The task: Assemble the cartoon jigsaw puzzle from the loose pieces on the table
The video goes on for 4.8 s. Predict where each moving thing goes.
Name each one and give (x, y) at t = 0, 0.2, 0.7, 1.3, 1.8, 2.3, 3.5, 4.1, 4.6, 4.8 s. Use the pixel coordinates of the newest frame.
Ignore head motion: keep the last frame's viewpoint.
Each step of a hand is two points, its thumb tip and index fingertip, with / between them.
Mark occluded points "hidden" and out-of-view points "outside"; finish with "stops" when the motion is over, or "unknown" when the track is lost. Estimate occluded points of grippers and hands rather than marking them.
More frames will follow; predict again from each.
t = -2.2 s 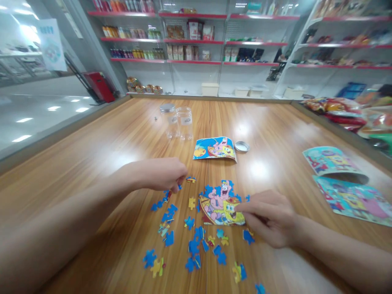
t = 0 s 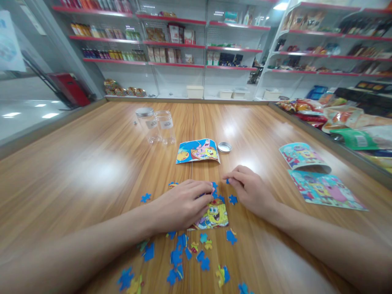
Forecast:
blue jigsaw piece: (227, 180) (227, 183) (222, 191) (220, 191) (223, 191) (220, 190) stops
blue jigsaw piece: (146, 198) (146, 198) (146, 198) (146, 198) (146, 198) (146, 198) (146, 198) (146, 198) (164, 211) (169, 203)
left hand: (209, 208)/(214, 202) (210, 209)/(216, 203) (215, 220)/(222, 207) (215, 217)/(222, 208) (214, 217)/(222, 207) (211, 213)/(221, 205) (142, 198)/(142, 183) (138, 191)/(136, 188) (156, 201)/(160, 208) (163, 193)/(163, 198)
right hand: (231, 179)/(223, 179) (228, 179)/(226, 180) (224, 183)/(225, 186) (224, 183)/(225, 186) (227, 182)/(226, 184) (228, 183)/(225, 182) (229, 183)/(228, 181) (230, 184)/(229, 182) (230, 183)/(227, 185) (231, 183)/(227, 185)

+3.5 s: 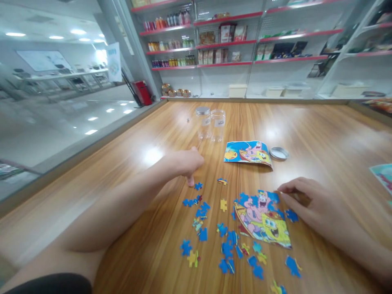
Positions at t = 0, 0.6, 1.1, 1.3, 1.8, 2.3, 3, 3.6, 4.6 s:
blue jigsaw piece: (198, 186) (198, 186) (212, 202) (217, 197) (218, 197) (215, 201) (219, 198) (231, 193) (272, 205)
left hand: (193, 185)/(193, 172) (191, 178)/(191, 176) (206, 191)/(208, 198) (213, 186)/(212, 190) (214, 197)/(214, 197) (210, 200)/(210, 199) (213, 201)/(217, 195) (227, 196)/(224, 198) (255, 226)/(272, 226)
right hand: (283, 195)/(281, 192) (283, 195)/(282, 193) (286, 195)/(282, 196) (287, 195)/(282, 196) (288, 195)/(282, 196) (288, 195)/(282, 196) (287, 195)/(281, 195) (286, 196)/(282, 192) (282, 206)/(272, 204)

